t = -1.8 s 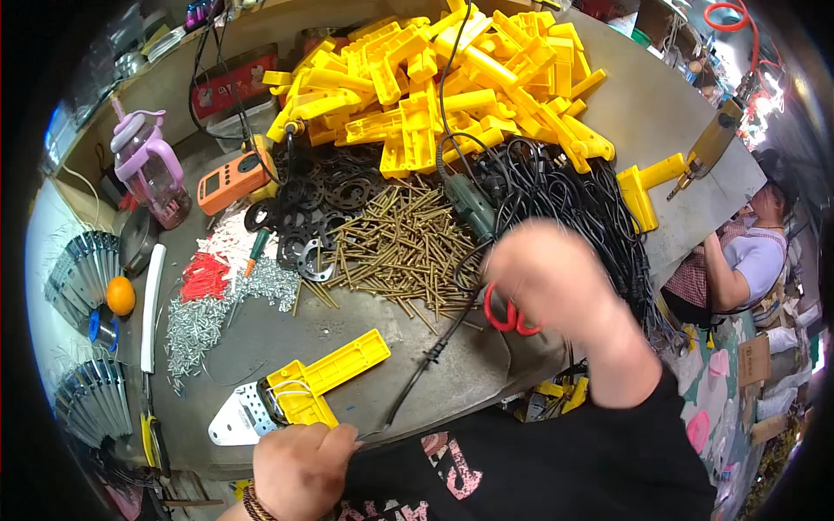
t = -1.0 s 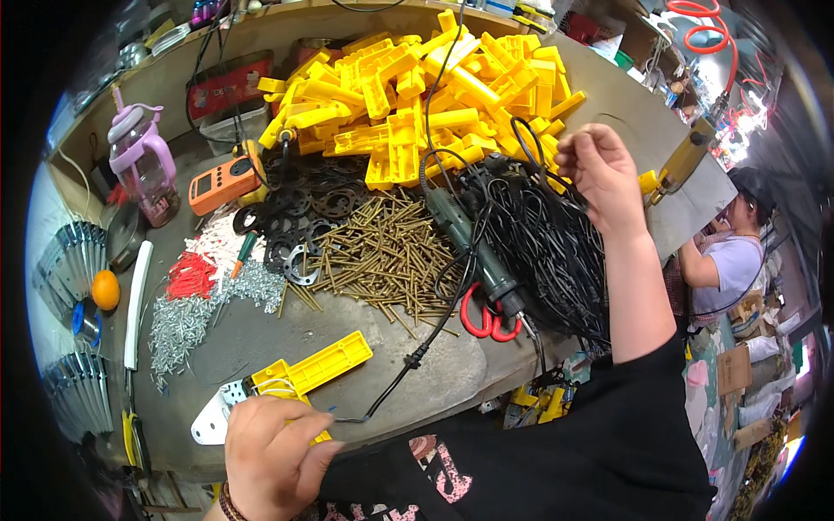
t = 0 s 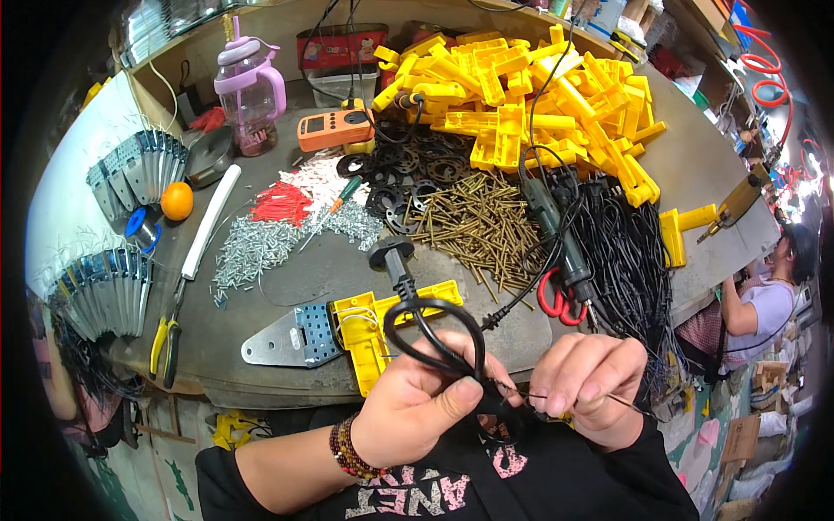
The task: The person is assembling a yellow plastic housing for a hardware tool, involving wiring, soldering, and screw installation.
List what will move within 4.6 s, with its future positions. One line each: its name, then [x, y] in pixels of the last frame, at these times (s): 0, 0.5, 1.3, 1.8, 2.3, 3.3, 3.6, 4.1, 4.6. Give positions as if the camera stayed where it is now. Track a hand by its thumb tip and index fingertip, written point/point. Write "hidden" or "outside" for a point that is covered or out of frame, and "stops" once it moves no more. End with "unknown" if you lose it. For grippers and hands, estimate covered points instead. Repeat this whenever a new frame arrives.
black power cord with plug: [463, 365] [418, 330] [419, 322] [426, 313] [404, 302] [377, 268] [363, 297] [415, 334] [421, 321]
red-handled scissors: [559, 297] [559, 297] [562, 291] [601, 349] [491, 338] [475, 282] [593, 327] [578, 309] [578, 309]
left hand: [479, 390]/[490, 380] [433, 350]/[444, 318] [439, 329]/[448, 312] [443, 316]/[450, 303] [415, 298]/[417, 285] [384, 263]/[387, 256] [367, 283]/[373, 255] [409, 354]/[424, 389] [441, 331]/[433, 303]
right hand: [587, 408]/[589, 390] [680, 263]/[671, 272] [560, 299]/[579, 287] [630, 378]/[596, 324] [488, 388]/[473, 335] [457, 307]/[454, 273] [592, 356]/[585, 314] [463, 345]/[441, 296] [454, 329]/[448, 307]

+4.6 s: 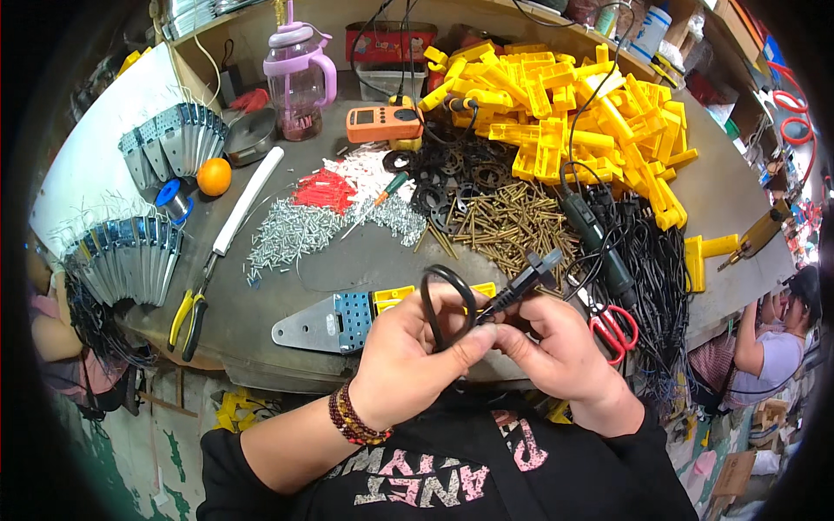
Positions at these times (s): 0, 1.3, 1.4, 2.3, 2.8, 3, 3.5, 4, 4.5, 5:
black power cord with plug: [467, 319] [442, 343] [442, 343] [435, 330] [442, 345] [377, 323] [640, 240] [577, 301] [550, 305] [529, 316]
yellow housing with metal plate: [382, 306] [382, 306] [382, 306] [382, 306] [382, 306] [382, 306] [404, 321] [397, 332] [391, 338] [401, 324]
left hand: [488, 330]/[480, 303] [469, 342]/[464, 337] [467, 339]/[461, 335] [464, 325]/[456, 319] [470, 351]/[468, 349] [407, 306]/[416, 316] [388, 361]/[385, 314] [369, 360]/[355, 307] [400, 359]/[388, 347] [446, 353]/[451, 334]
right hand: [496, 329]/[492, 308] [489, 351]/[496, 344] [481, 359]/[487, 351] [547, 291]/[556, 288] [514, 143]/[512, 136] [485, 215]/[477, 191] [633, 283]/[628, 262] [472, 356]/[472, 324] [460, 358]/[464, 350] [458, 357]/[448, 344]

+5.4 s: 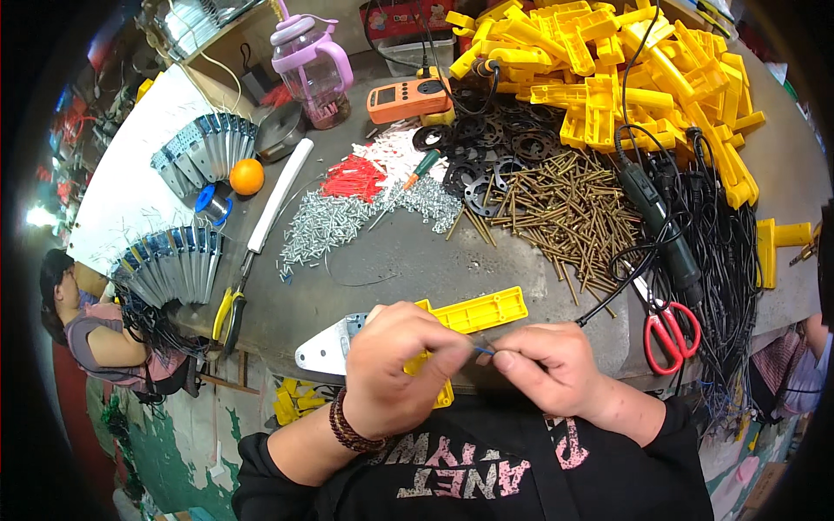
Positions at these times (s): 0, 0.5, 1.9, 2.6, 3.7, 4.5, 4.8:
black power cord with plug: [584, 319] [581, 327] [577, 331] [580, 328] [565, 313] [570, 325] [570, 325]
white insulating sleeves: hidden hidden hidden [330, 124] [429, 343] [445, 367] [452, 371]
red insulating sleeves: hidden hidden hidden [355, 139] [381, 228] stops
left hand: [459, 350]/[453, 340] [456, 364]/[468, 361] [390, 188]/[378, 184] [337, 123]/[339, 123] [417, 349]/[431, 326] [430, 369]/[439, 356] [439, 377]/[439, 365]
right hand: [498, 364]/[488, 354] [490, 383]/[489, 374] [479, 400]/[473, 389] [483, 378]/[478, 363] [470, 364]/[472, 353] [476, 384]/[474, 370] [476, 383]/[475, 373]

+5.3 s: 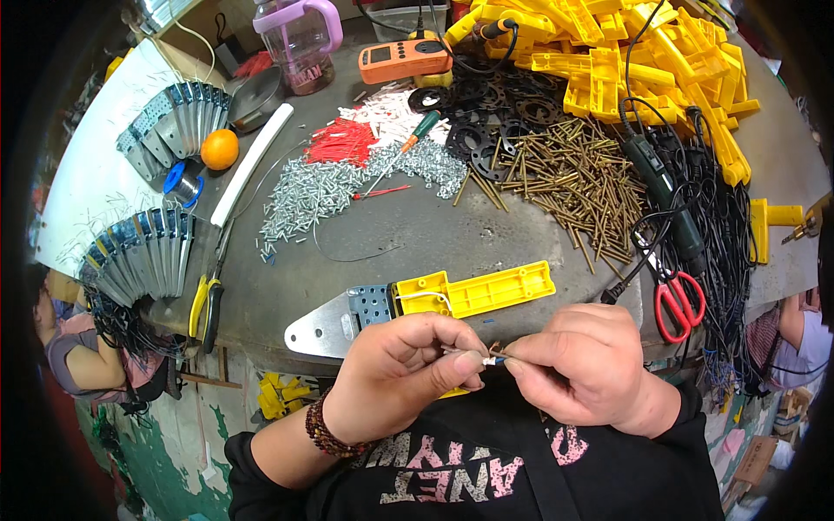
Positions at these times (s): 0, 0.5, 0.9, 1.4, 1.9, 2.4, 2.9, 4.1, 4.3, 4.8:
black power cord with plug: [612, 293] [617, 296] [608, 298] [610, 301] [577, 300] [581, 308] [590, 298] [602, 301] [581, 297] [583, 293]
white insulating sleeves: [489, 361] [490, 364] [505, 377] hidden hidden hidden hidden hidden hidden hidden
red insulating sleeves: [386, 191] [386, 191] [386, 191] [386, 191] [386, 191] [386, 191] hidden [460, 318] stops
left hand: [468, 365]/[479, 348] [478, 374]/[480, 357] [487, 387]/[492, 376] [458, 376]/[482, 360] [430, 373]/[418, 374] [461, 372]/[452, 366] [352, 191]/[343, 180] [437, 364]/[444, 351] [439, 343]/[445, 328] [445, 346]/[450, 324]
right hand: [513, 369]/[521, 355] [513, 379]/[520, 366] [519, 388]/[494, 326] [500, 376]/[479, 331] [470, 378]/[477, 367] [492, 373]/[484, 365] [496, 350]/[484, 361] [498, 321]/[495, 318] [476, 334]/[475, 324] [475, 339]/[470, 326]

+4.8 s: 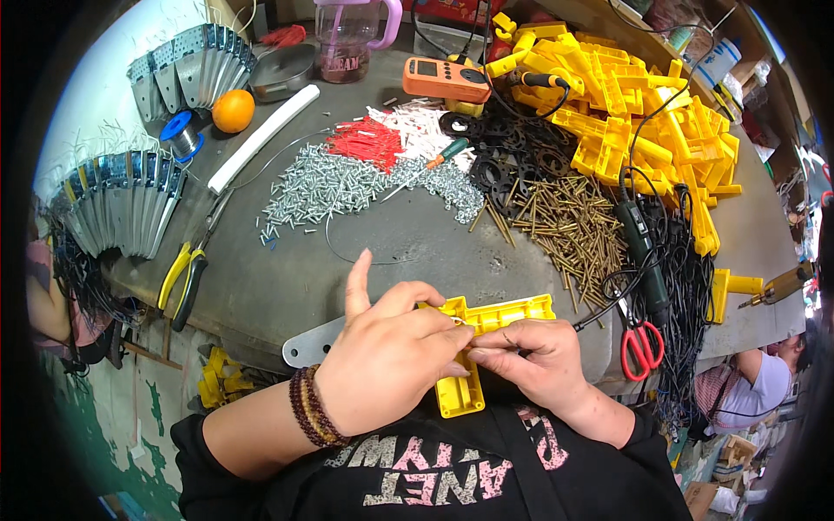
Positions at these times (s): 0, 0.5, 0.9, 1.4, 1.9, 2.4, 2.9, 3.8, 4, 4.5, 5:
black power cord with plug: [580, 326] [589, 319] [587, 317] [586, 322] [588, 319] [587, 320] [580, 322] [571, 320] [571, 323] [591, 313] [594, 313]
left hand: [451, 361]/[461, 340] [452, 345]/[454, 338] [451, 350]/[455, 341] [461, 352]/[468, 343] [464, 363]/[471, 353] [463, 363]/[469, 354] [470, 368]/[475, 358] [444, 334]/[457, 306] [450, 342]/[456, 331] [454, 334]/[457, 328] [453, 341]/[465, 332]
right hand: [479, 357]/[474, 344] [489, 369]/[503, 355] [489, 354]/[490, 347] [491, 348]/[494, 344] [501, 358]/[504, 351] [497, 377]/[499, 364] [492, 373]/[492, 359] [464, 338]/[476, 330] [474, 337]/[487, 334] [485, 347]/[482, 333] [486, 342]/[483, 335]

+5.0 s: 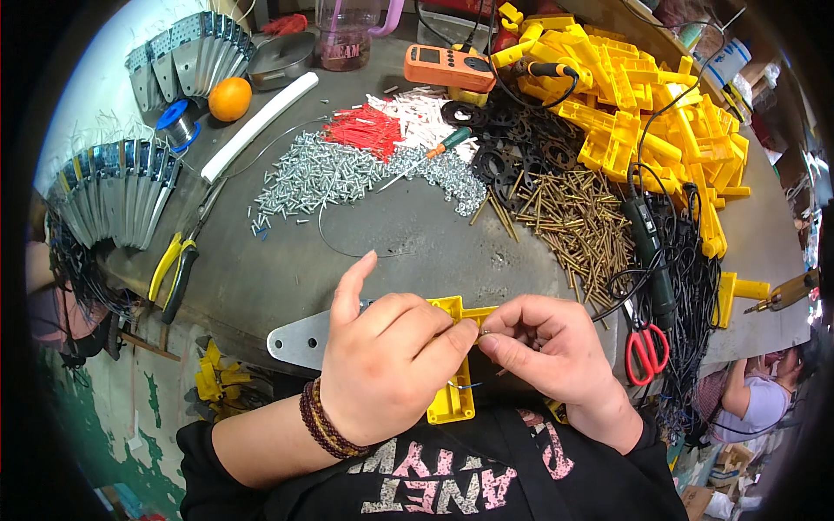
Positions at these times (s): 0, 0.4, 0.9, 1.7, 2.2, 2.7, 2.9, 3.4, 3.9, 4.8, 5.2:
black power cord with plug: [601, 315] [600, 318] [600, 314] [602, 315] [600, 313] [565, 320] stops
black and yellow soldering iron: [547, 69] [547, 69] [547, 69] [547, 69] [547, 69] [547, 69] [547, 69] [582, 63] [562, 220] [533, 237] [535, 242]
thin solder wire: [328, 246] [328, 246] [328, 246] [328, 246] [328, 246] [320, 240] [316, 237] [307, 230] [322, 227] [338, 242] [343, 246]
red insulating sleeves: hidden hidden hidden [464, 349] hidden hidden hidden [416, 339] [416, 339] hidden hidden
left hand: [452, 342]/[466, 333] [461, 354]/[477, 338] [453, 348]/[463, 342] [462, 357]/[465, 345] [447, 335]/[448, 329] [432, 276]/[415, 251] [414, 267]/[405, 252] [390, 297]/[398, 278] [388, 326]/[406, 318] [403, 353]/[422, 342] [409, 357]/[435, 344]
right hand: [487, 343]/[485, 335] [490, 344]/[487, 338] [494, 340]/[498, 331] [488, 356]/[492, 342] [480, 340]/[483, 331] [596, 179]/[590, 163] [592, 111]/[597, 81] [590, 77]/[599, 64] [620, 147]/[591, 149] [601, 153]/[570, 156] [607, 153]/[573, 156]

